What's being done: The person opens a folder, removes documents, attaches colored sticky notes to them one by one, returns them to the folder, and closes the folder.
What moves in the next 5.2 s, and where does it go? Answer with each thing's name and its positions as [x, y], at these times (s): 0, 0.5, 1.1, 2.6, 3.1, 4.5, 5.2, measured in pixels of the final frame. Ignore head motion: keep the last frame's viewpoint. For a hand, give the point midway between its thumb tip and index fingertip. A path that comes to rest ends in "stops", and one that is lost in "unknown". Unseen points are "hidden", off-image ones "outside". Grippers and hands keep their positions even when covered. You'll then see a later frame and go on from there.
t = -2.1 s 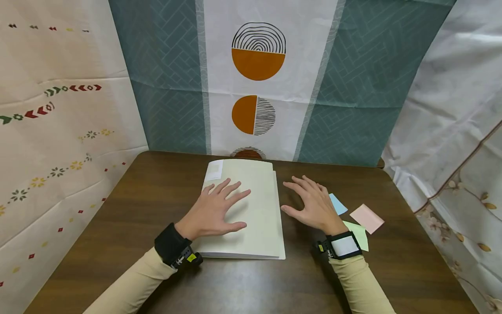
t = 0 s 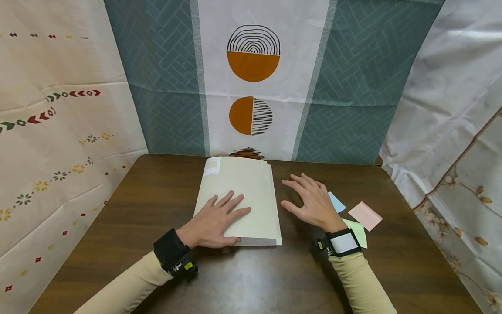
cream folder with metal clip: [238, 200] [237, 196] [234, 190] [220, 182] [220, 182] [211, 187] [205, 197]
left hand: [243, 223] [240, 213] [230, 205] [209, 192] [211, 192] [209, 184] [210, 189]
right hand: [281, 192] [282, 191] [280, 193] [269, 207] [265, 223] stops

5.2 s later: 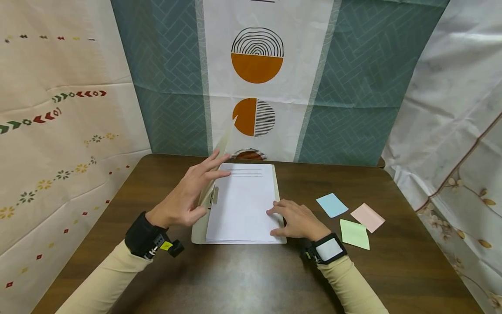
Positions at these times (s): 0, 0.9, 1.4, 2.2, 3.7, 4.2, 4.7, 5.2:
left hand: [214, 189] [175, 180] [156, 184] [153, 195] [191, 210] [197, 214] stops

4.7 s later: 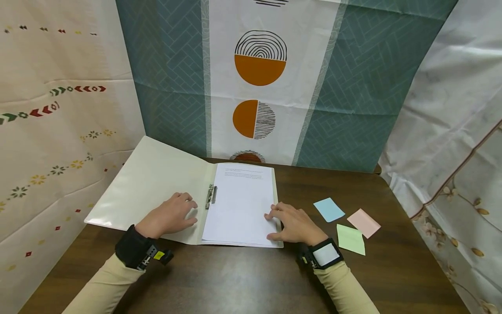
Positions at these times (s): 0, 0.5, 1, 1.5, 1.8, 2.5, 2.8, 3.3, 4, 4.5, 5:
cream folder with metal clip: [200, 196] [200, 197] [200, 198] [200, 198] [200, 199] [200, 199] [204, 200] [210, 200] [216, 201] stops
left hand: [194, 214] [194, 218] [197, 219] [196, 219] [193, 217] [194, 218] [200, 218] [206, 218] [212, 220] stops
right hand: [265, 228] [265, 228] [265, 228] [266, 228] [266, 228] [265, 228] [263, 222] [259, 218] [246, 210] [233, 206] [226, 202]

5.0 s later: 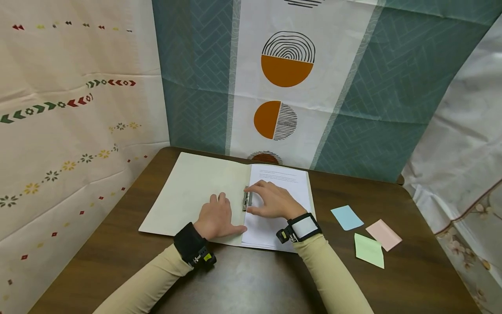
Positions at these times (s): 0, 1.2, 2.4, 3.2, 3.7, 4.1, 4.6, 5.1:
right hand: [244, 201] [241, 209] [242, 211] [242, 211] [244, 211] [244, 211] [243, 210] [241, 202]

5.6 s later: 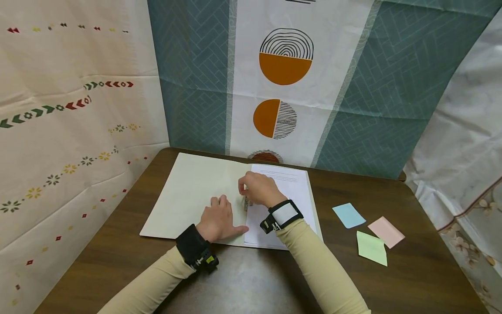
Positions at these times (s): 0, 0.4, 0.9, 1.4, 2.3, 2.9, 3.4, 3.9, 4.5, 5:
left hand: [233, 220] [232, 219] [232, 219] [231, 219] [224, 214] stops
right hand: [240, 195] [245, 191] [251, 192] [260, 195] [280, 199] [286, 192] [293, 188] [296, 190] [293, 198] [295, 198]

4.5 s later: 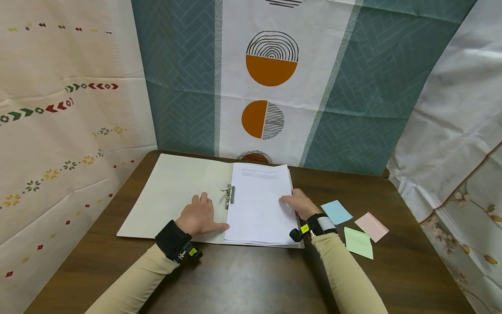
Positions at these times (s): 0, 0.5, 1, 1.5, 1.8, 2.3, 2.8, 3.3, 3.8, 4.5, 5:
stack of white documents: [261, 202] [261, 202] [267, 200] [273, 197] [278, 196] [283, 199] [278, 218] [275, 220] stops
right hand: [282, 198] [284, 197] [288, 197] [294, 195] [299, 196] [304, 199] [298, 213] [294, 215] [291, 211] [302, 208] [304, 208]

